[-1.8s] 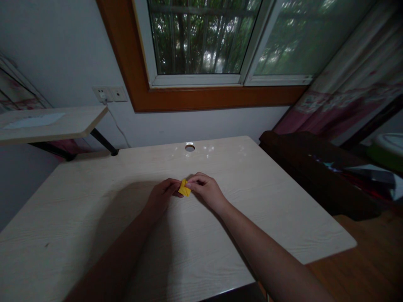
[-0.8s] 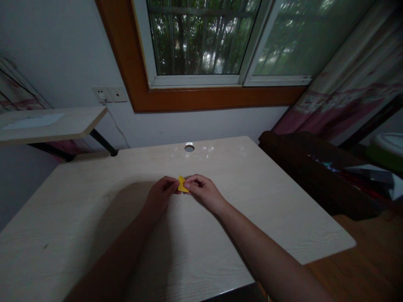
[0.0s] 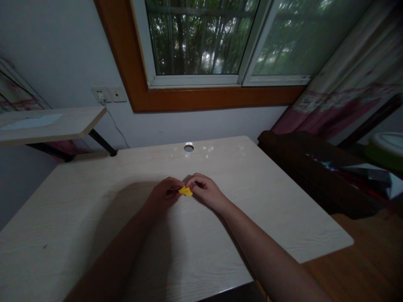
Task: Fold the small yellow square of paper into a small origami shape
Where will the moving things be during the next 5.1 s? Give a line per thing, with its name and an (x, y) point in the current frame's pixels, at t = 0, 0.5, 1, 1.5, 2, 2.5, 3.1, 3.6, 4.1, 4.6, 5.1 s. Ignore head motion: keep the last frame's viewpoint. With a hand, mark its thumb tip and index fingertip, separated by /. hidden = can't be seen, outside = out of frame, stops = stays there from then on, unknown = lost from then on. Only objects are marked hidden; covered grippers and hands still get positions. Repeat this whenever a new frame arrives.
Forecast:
small yellow origami paper: (186, 191) (187, 190) (185, 188) (185, 186) (183, 183) (183, 184) (181, 181) (179, 182) (180, 182) (184, 191) (181, 184)
left hand: (181, 193)/(184, 188) (181, 193)/(183, 192) (181, 192)/(183, 193) (179, 187)/(179, 189) (182, 191)/(180, 181) (180, 189)/(177, 189) (179, 186)/(177, 182) (176, 183)/(175, 181) (177, 183)/(175, 181) (181, 188)/(181, 186) (181, 188)/(180, 183)
right hand: (192, 187)/(187, 188) (190, 187)/(187, 187) (190, 190)/(189, 192) (189, 189)/(190, 189) (187, 186)/(187, 186) (188, 189)/(188, 190) (187, 186)/(184, 186) (186, 188)/(178, 186) (185, 189)/(181, 188) (187, 186)/(186, 185) (187, 186)/(187, 185)

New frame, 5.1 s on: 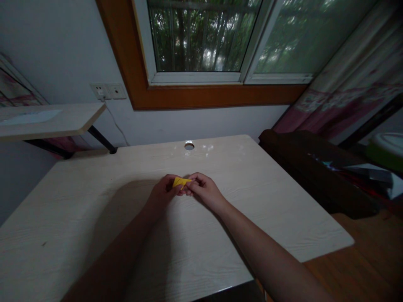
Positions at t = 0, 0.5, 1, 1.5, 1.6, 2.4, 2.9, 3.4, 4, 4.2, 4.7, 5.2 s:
left hand: (181, 186)/(180, 181) (183, 189)/(182, 180) (182, 192)/(183, 184) (182, 190)/(180, 183) (181, 190)/(180, 183) (178, 187)/(180, 186) (176, 187)/(180, 185) (178, 187)/(183, 186) (177, 189)/(182, 186) (178, 189)/(182, 187) stops

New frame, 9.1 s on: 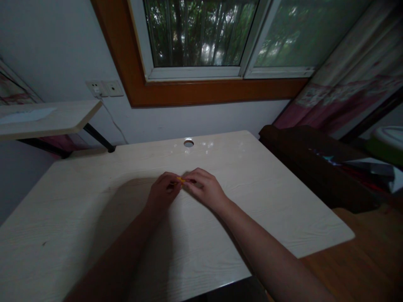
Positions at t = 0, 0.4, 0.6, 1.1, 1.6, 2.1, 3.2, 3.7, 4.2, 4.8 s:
left hand: (181, 184)/(181, 183) (182, 185)/(183, 184) (182, 184)/(183, 185) (180, 181)/(177, 181) (182, 183)/(180, 183) (181, 182)/(179, 182) (178, 180)/(175, 181) (178, 182)/(175, 182) (178, 181)/(174, 177) (176, 182)/(172, 176)
right hand: (186, 184)/(183, 182) (187, 184)/(185, 185) (187, 183)/(185, 184) (188, 179)/(186, 181) (189, 178)/(187, 178) (186, 181)/(185, 181) (186, 182)/(186, 175) stops

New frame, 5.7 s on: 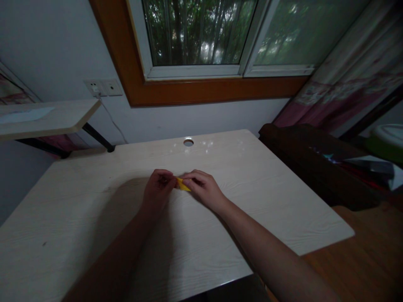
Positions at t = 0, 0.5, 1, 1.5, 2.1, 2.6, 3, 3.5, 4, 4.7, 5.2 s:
left hand: (176, 181)/(170, 176) (177, 180)/(170, 179) (181, 182)/(179, 179) (180, 183)/(179, 181) (179, 184)/(181, 181) (179, 184)/(184, 183) (180, 184)/(183, 182) (182, 184)/(183, 183) (183, 185)/(183, 184) (180, 181)/(180, 180) (178, 179)/(179, 181)

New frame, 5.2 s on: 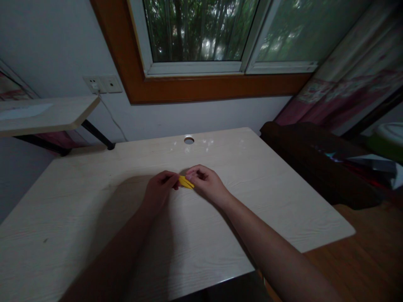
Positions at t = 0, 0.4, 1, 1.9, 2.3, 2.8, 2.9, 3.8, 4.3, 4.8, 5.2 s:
small yellow origami paper: (186, 182) (184, 180) (185, 181) (186, 179) (186, 181) (183, 177) (184, 177) (189, 171) (185, 177) stops
right hand: (188, 177)/(186, 175) (188, 178)/(187, 173) (188, 179)/(186, 172) (186, 179)/(186, 170) (188, 178)/(185, 171) (189, 175)/(189, 168) (187, 178)/(186, 170) (194, 171)/(195, 166) (187, 176)/(186, 172) (189, 175)/(189, 170) (190, 173)/(190, 169)

